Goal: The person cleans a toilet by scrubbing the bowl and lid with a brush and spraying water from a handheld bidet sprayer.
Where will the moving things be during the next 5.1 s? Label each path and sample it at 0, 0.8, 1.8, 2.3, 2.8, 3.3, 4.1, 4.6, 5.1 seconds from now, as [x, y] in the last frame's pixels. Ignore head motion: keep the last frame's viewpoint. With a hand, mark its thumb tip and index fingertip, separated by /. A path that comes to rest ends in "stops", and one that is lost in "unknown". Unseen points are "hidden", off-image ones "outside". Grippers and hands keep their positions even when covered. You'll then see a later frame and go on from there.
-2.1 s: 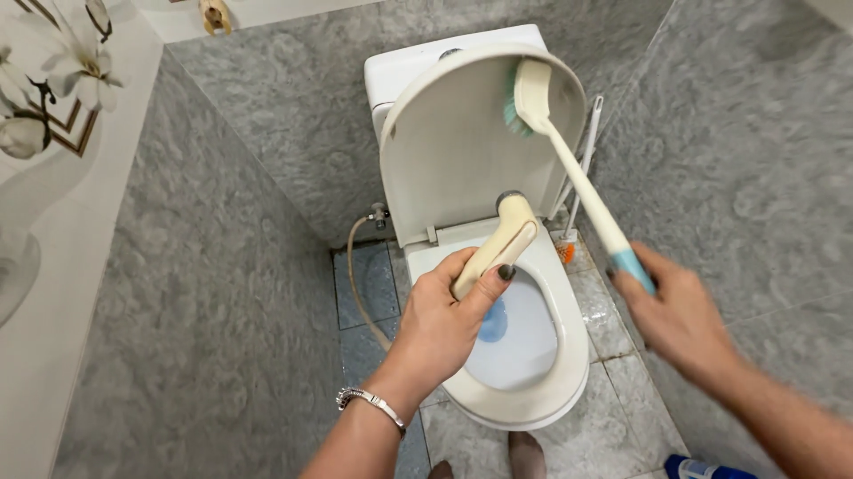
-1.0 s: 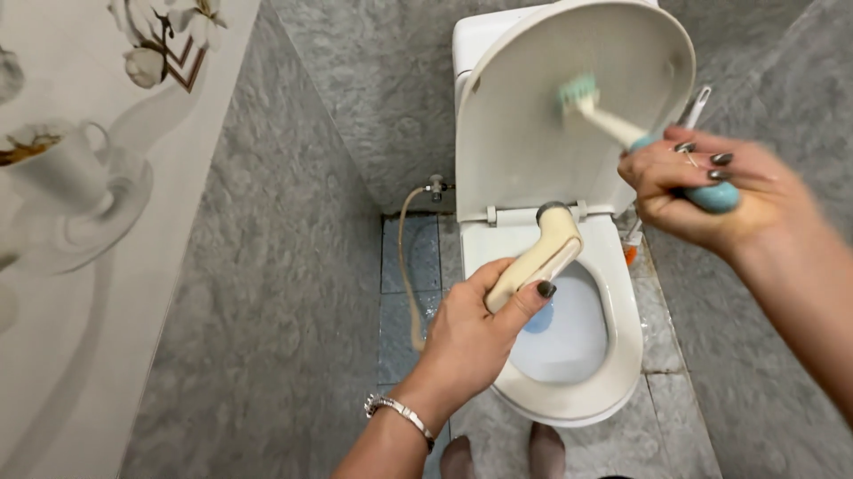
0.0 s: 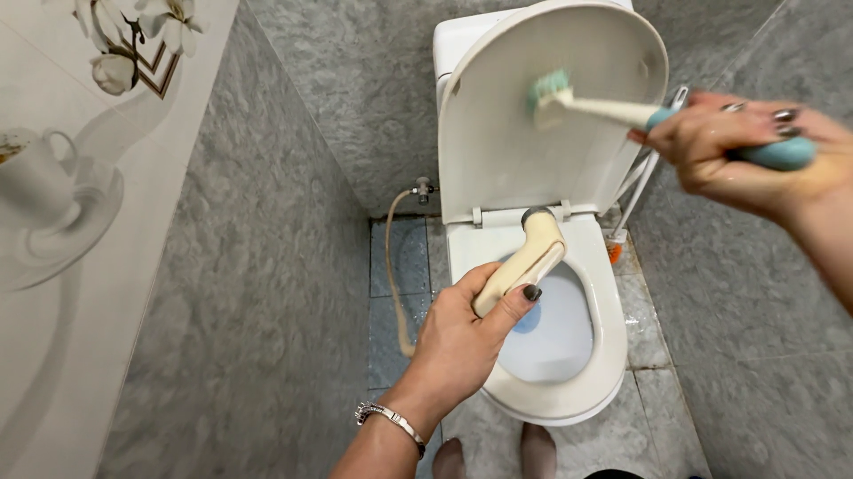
cream handheld bidet sprayer: [528, 258] [526, 255] [522, 266] [533, 267] [532, 268] [531, 264] [536, 256] [527, 265] [561, 172]
cream and teal toilet brush: [646, 118] [644, 125] [635, 153] [646, 158] [602, 153] [612, 124] [660, 107] [648, 111] [641, 108]
left hand: [533, 291]/[517, 276] [529, 288]/[515, 272] [530, 300]/[513, 278] [540, 301]/[521, 285] [545, 303]/[523, 284] [540, 301]/[520, 282] [542, 291]/[527, 272] [537, 297]/[521, 285] [568, 194]/[550, 193]
right hand: [693, 104]/[637, 113] [691, 118]/[675, 142] [655, 156]/[654, 172] [685, 149]/[667, 168] [671, 232]/[667, 192] [716, 152]/[699, 121] [739, 124]/[718, 96] [743, 135]/[723, 107] [755, 167]/[744, 132]

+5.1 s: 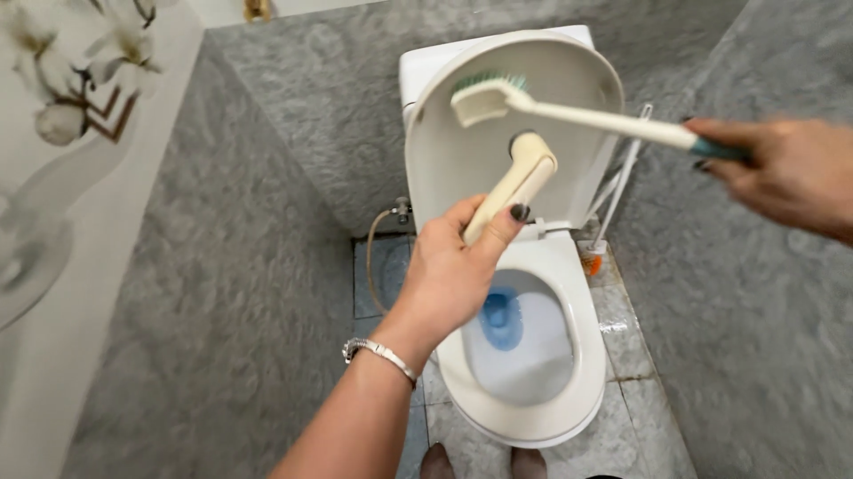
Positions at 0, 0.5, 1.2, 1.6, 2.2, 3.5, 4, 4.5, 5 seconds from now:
cream handheld bidet sprayer: [516, 186] [532, 195] [491, 254] [498, 253] [494, 248] [518, 242] [505, 239] [505, 237] [500, 244]
cream and teal toilet brush: [602, 121] [590, 141] [608, 187] [624, 103] [608, 116] [586, 71] [524, 108] [644, 123] [651, 166]
left hand: [521, 207]/[510, 206] [536, 219]/[519, 216] [496, 285]/[487, 278] [504, 284]/[493, 273] [503, 276]/[493, 268] [524, 274]/[512, 264] [512, 269]/[506, 258] [511, 265]/[503, 256] [507, 273]/[497, 264]
right hand: [711, 174]/[700, 141] [691, 177]/[685, 146] [662, 213]/[651, 196] [665, 176]/[654, 151] [699, 173]/[684, 147] [674, 135]/[666, 99] [609, 165]/[597, 129] [693, 218]/[693, 190] [666, 214]/[649, 197]

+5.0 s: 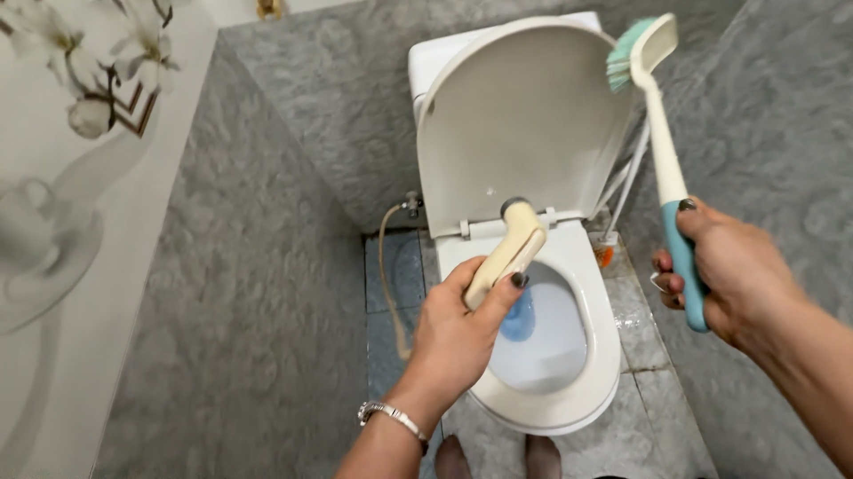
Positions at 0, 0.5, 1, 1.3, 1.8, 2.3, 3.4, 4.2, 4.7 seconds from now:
cream handheld bidet sprayer: [510, 250] [512, 254] [508, 261] [500, 266] [496, 270] [482, 268] [480, 281] [464, 253] [506, 248]
cream and teal toilet brush: [666, 165] [659, 186] [610, 174] [605, 178] [592, 205] [545, 238] [523, 216] [543, 162] [563, 166]
left hand: [518, 280]/[508, 269] [519, 284]/[506, 272] [516, 289]/[503, 277] [508, 295]/[496, 288] [503, 298]/[491, 291] [490, 296]/[482, 290] [489, 310]/[479, 300] [470, 280]/[463, 270] [513, 277]/[504, 265]
right hand: [683, 215]/[664, 197] [669, 238]/[657, 233] [623, 186]/[615, 193] [618, 198]/[613, 202] [624, 211]/[626, 207] [563, 229]/[570, 240] [552, 198]/[525, 225] [558, 163]/[540, 199] [584, 147]/[554, 185]

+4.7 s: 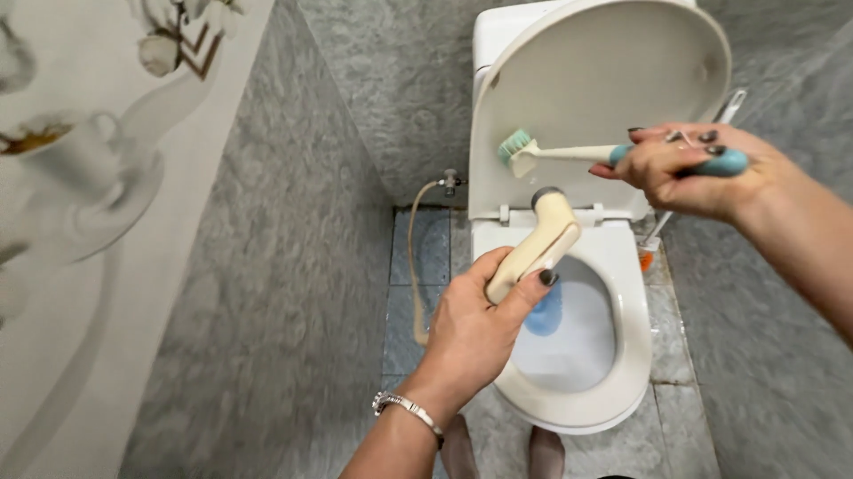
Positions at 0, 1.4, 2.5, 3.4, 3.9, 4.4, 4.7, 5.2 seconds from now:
cream handheld bidet sprayer: [540, 243] [537, 240] [513, 255] [512, 258] [517, 259] [506, 263] stops
cream and teal toilet brush: [605, 156] [715, 137] [679, 152] [685, 195] [702, 184] [631, 256] [603, 256] [561, 268]
left hand: [546, 276]/[534, 260] [548, 270]/[533, 258] [526, 283]/[509, 272] [526, 289]/[505, 276] [529, 291]/[513, 277] [518, 294]/[504, 282] [510, 298]/[496, 286] [517, 295]/[504, 288]
right hand: [634, 136]/[591, 175] [736, 139]/[698, 155] [683, 163]/[712, 176] [735, 186]/[685, 196] [738, 171]/[705, 177] [629, 281]/[628, 288] [594, 285]/[598, 281] [572, 295]/[572, 271]

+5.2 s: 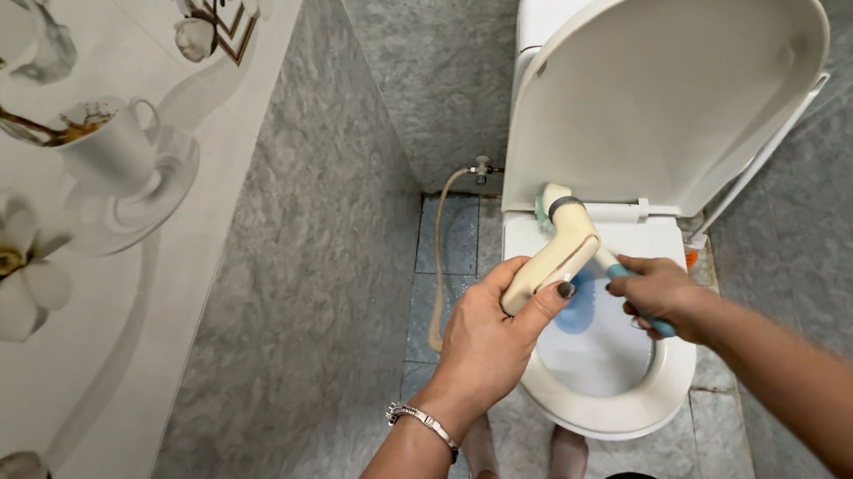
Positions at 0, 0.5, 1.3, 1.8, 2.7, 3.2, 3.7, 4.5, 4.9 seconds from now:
cream handheld bidet sprayer: [558, 254] [554, 251] [567, 241] [556, 253] [556, 252] [580, 257] [589, 256] [585, 253] [574, 258]
cream and teal toilet brush: [605, 261] [627, 211] [631, 228] [604, 235] [643, 235] [651, 206] [622, 202] [611, 196] [613, 228]
left hand: [570, 289]/[552, 279] [566, 283]/[545, 268] [572, 278]/[556, 260] [564, 289]/[549, 278] [567, 289]/[551, 275] [595, 293]/[570, 282] [605, 296]/[573, 273] [600, 294]/[566, 268] [592, 299]/[564, 280]
right hand: [615, 290]/[617, 265] [642, 208]/[654, 219] [630, 231]/[630, 235] [600, 227]/[607, 237] [700, 290]/[696, 259] [753, 236]/[722, 213] [701, 230]/[675, 197] [665, 226]/[650, 193] [636, 250]/[624, 227]

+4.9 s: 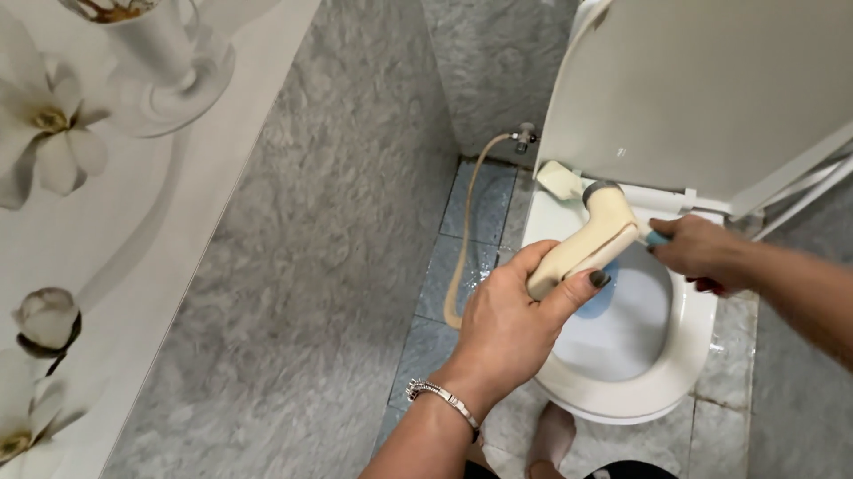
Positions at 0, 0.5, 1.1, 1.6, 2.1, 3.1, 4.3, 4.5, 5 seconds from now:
cream handheld bidet sprayer: [592, 239] [595, 244] [592, 254] [576, 263] [578, 257] [566, 264] [554, 261] [550, 262] [548, 256]
cream and teal toilet brush: [637, 226] [639, 228] [738, 348] [683, 297] [647, 239] [681, 314] [557, 216] [552, 204] [555, 227]
left hand: [604, 281]/[578, 262] [604, 284]/[580, 264] [597, 295]/[572, 271] [582, 300]/[562, 283] [584, 299]/[559, 275] [571, 303]/[551, 285] [556, 298]/[538, 276] [553, 298]/[539, 282] [548, 298]/[532, 277]
right hand: [658, 251]/[649, 226] [660, 252]/[656, 224] [750, 414]/[767, 392] [698, 358]/[713, 334] [709, 282]/[705, 249] [676, 368]/[694, 345] [587, 262]/[595, 280] [595, 258]/[591, 281] [587, 273]/[588, 294]

